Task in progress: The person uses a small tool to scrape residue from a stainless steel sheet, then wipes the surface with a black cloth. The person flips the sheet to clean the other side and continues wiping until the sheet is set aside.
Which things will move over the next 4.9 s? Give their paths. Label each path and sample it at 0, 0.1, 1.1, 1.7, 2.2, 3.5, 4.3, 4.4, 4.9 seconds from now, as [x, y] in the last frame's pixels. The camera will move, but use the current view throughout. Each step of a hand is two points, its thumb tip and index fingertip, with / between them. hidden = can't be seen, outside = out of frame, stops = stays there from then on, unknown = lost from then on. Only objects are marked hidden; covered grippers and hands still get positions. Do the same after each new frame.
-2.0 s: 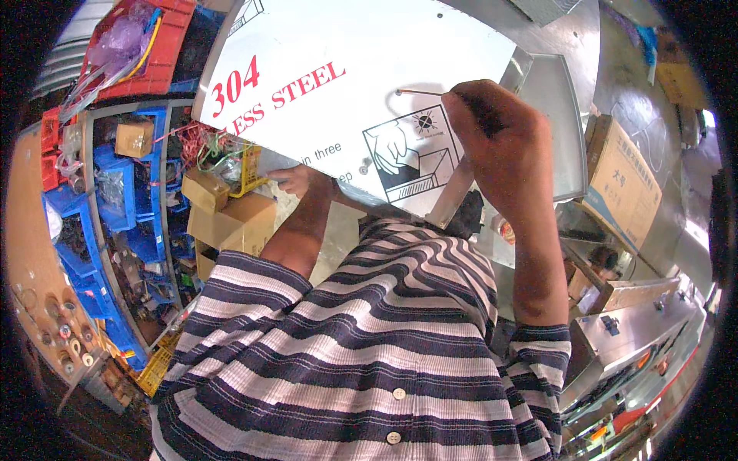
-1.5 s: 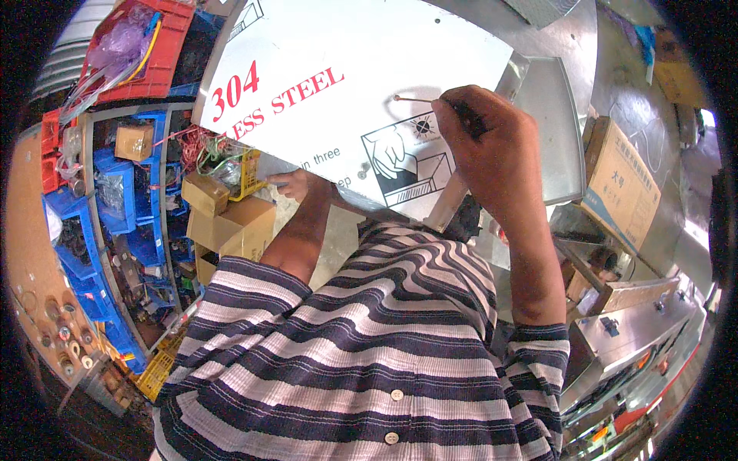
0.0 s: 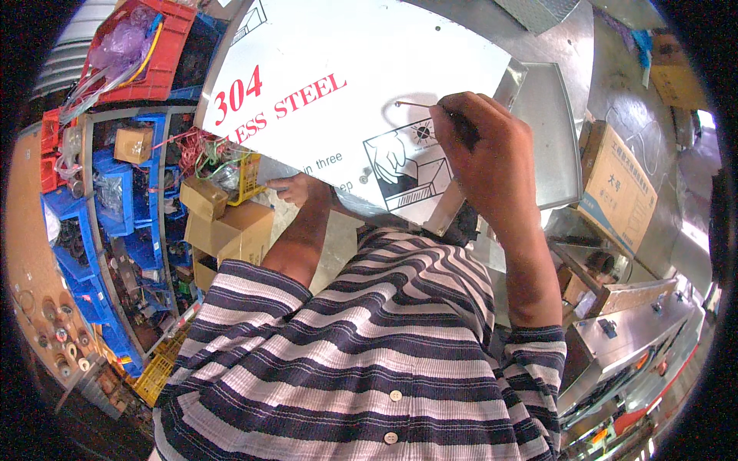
thin cotton swab: [416, 105] [420, 104] [519, 256] [510, 243] [514, 245] [381, 185] stops
left hand: [293, 173]/[264, 186] [297, 170]/[265, 183] [297, 148]/[262, 167] [299, 141]/[266, 163] [292, 151]/[263, 182] stops
right hand: [439, 118]/[445, 112] [441, 117]/[447, 112] [526, 266]/[525, 268] [507, 244]/[512, 248] [515, 243]/[515, 246] [403, 209]/[406, 200] [402, 214]/[406, 207] stops

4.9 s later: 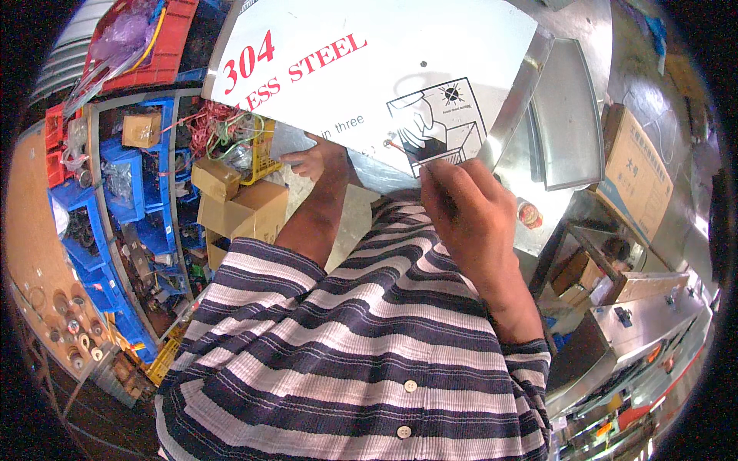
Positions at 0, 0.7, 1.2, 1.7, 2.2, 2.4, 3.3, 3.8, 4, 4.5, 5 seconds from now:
thin cotton swab: [404, 152] [404, 154] [410, 148] [408, 148] [410, 148] [410, 150] [544, 230] [533, 219] [534, 225] [470, 173] [411, 145]
left hand: [308, 130]/[277, 163] [307, 130]/[277, 163] [306, 128]/[277, 161] [306, 128]/[277, 162] [306, 126]/[277, 160] [306, 128]/[278, 162] [306, 116]/[271, 146] [305, 117]/[271, 146] [303, 121]/[271, 152] [304, 130]/[276, 163] [308, 130]/[280, 159]
right hand: [423, 185]/[430, 172] [426, 183]/[429, 173] [434, 178]/[437, 168] [430, 174]/[432, 163] [432, 184]/[433, 170] [430, 198]/[433, 169] [548, 242]/[547, 247] [530, 219]/[532, 226] [537, 225]/[537, 231] [484, 198]/[492, 190] [431, 175]/[435, 168]

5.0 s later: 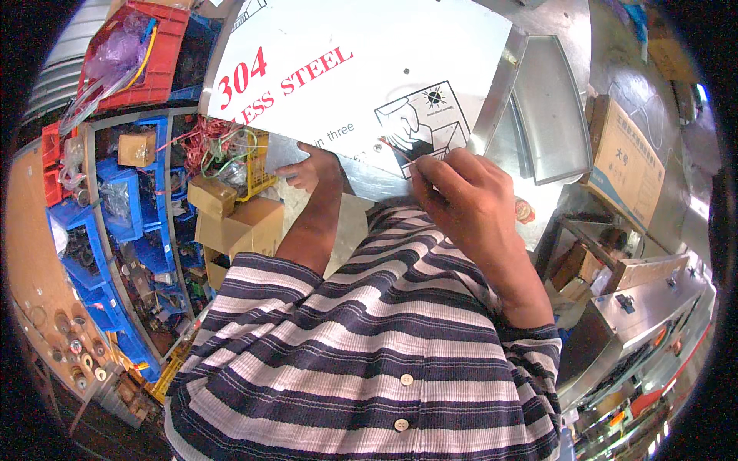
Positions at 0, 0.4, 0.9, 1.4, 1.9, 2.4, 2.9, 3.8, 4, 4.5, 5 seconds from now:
thin cotton swab: [397, 150] [393, 151] [415, 148] [505, 187] [556, 216] [530, 230] [532, 221] [523, 209] stops
black cloth: [459, 194] [459, 194] [459, 194] [459, 194] [459, 194] [459, 194] [459, 194] [454, 189] [457, 188] [481, 233] [482, 211]
left hand: [299, 145]/[273, 176] [297, 147]/[271, 178] [298, 145]/[272, 177] [294, 139]/[264, 167] [331, 94]/[293, 97] [294, 139]/[265, 147] [332, 192]/[303, 200] [320, 180]/[302, 169] [305, 163]/[294, 153] [316, 152]/[314, 142] [322, 143]/[314, 134]
right hand: [418, 177]/[422, 170] [417, 181]/[420, 175] [427, 180]/[434, 170] [426, 182]/[432, 167] [550, 229]/[543, 231] [532, 242]/[526, 243] [537, 229]/[535, 232] [448, 199]/[465, 183] [439, 196]/[455, 178] [497, 233]/[500, 222] [494, 202]/[492, 197]

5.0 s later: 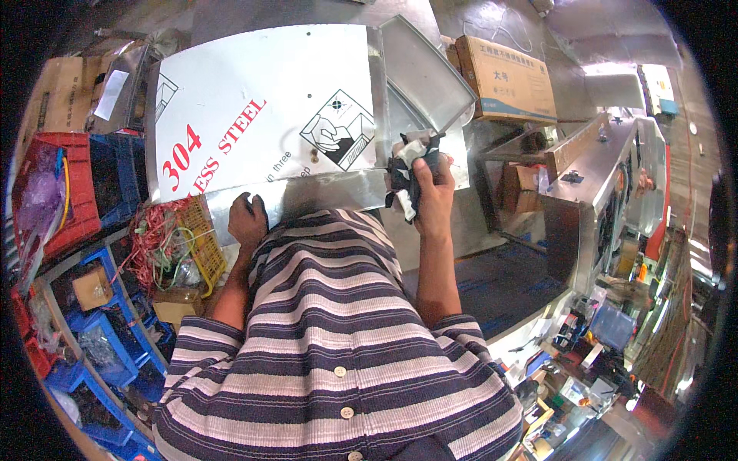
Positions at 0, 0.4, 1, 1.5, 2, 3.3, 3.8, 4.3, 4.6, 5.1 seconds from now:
black cloth: [412, 171] [397, 170] [399, 178] [399, 165] [399, 174] [398, 170] [394, 177] [399, 160] [396, 114] [395, 105]
left hand: [256, 197]/[245, 194] [256, 199]/[244, 196] [234, 206]/[225, 207] [304, 198]/[272, 187] [293, 192]/[285, 183] [288, 188]/[282, 182] [286, 190]/[280, 183] [289, 188]/[282, 184] [291, 192]/[284, 188] [289, 196]/[285, 192]
right hand: [416, 160]/[413, 158] [388, 158]/[392, 164] [387, 166]/[395, 175] [387, 155]/[395, 169] [390, 166]/[398, 177] [385, 158]/[392, 172] [385, 163]/[390, 173] [388, 152]/[394, 167] [386, 106]/[391, 121] [385, 91]/[391, 104]

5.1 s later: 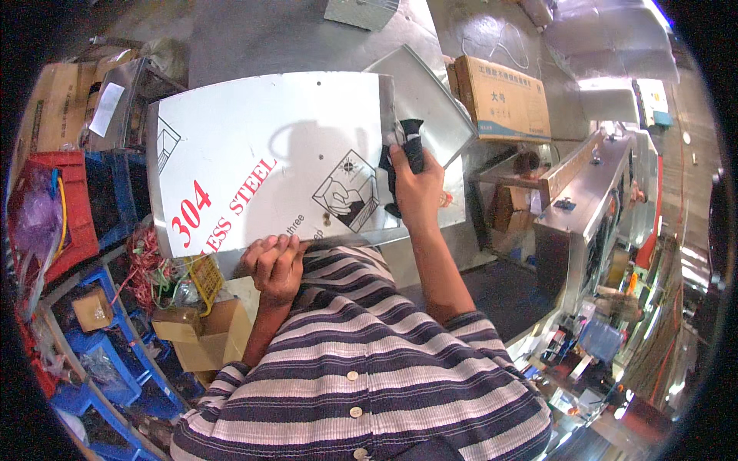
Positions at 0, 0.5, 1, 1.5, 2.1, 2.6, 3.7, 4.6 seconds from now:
black cloth: [404, 156] [398, 102] [399, 102] [400, 112] [395, 128] [393, 105] [396, 125] [386, 135]
left hand: [298, 243]/[295, 242] [300, 244]/[297, 244] [301, 245]/[298, 248] [300, 248]/[299, 251] [299, 257]/[301, 256] [299, 267]/[299, 268] [297, 255]/[300, 254] [287, 240]/[287, 243]
right hand: [395, 143]/[400, 154] [391, 93]/[399, 106] [392, 94]/[401, 109] [394, 105]/[396, 115] [404, 113]/[408, 123] [391, 87]/[400, 100] [394, 107]/[405, 121] [384, 130]/[394, 145]

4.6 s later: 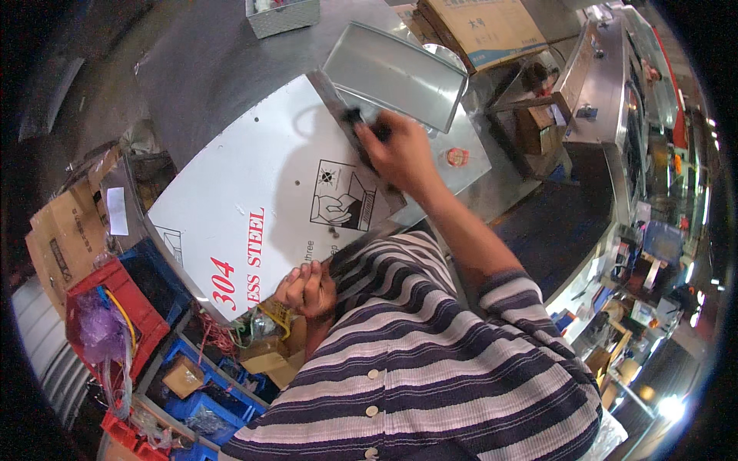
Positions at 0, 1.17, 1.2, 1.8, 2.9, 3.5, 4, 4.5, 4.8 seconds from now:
black cloth: [364, 131] [303, 88] [300, 85] [299, 102] [299, 83] [315, 67] [410, 170] [346, 88] [435, 166]
stainless steel sheet box with white printed film: [270, 198] [252, 195] [251, 192] [249, 196] [251, 190] [258, 188] stops
left hand: [318, 263]/[318, 266] [294, 260]/[289, 261] [293, 259]/[289, 260] [291, 255]/[284, 259] [304, 242]/[299, 248] [326, 243]/[318, 242] stops
right hand: [359, 129]/[378, 136] [307, 72]/[315, 75] [308, 73]/[316, 76] [310, 101]/[317, 101] [294, 72]/[307, 72] [300, 55]/[319, 57] [387, 157]/[406, 160] [326, 72]/[342, 75] [419, 149]/[426, 155]

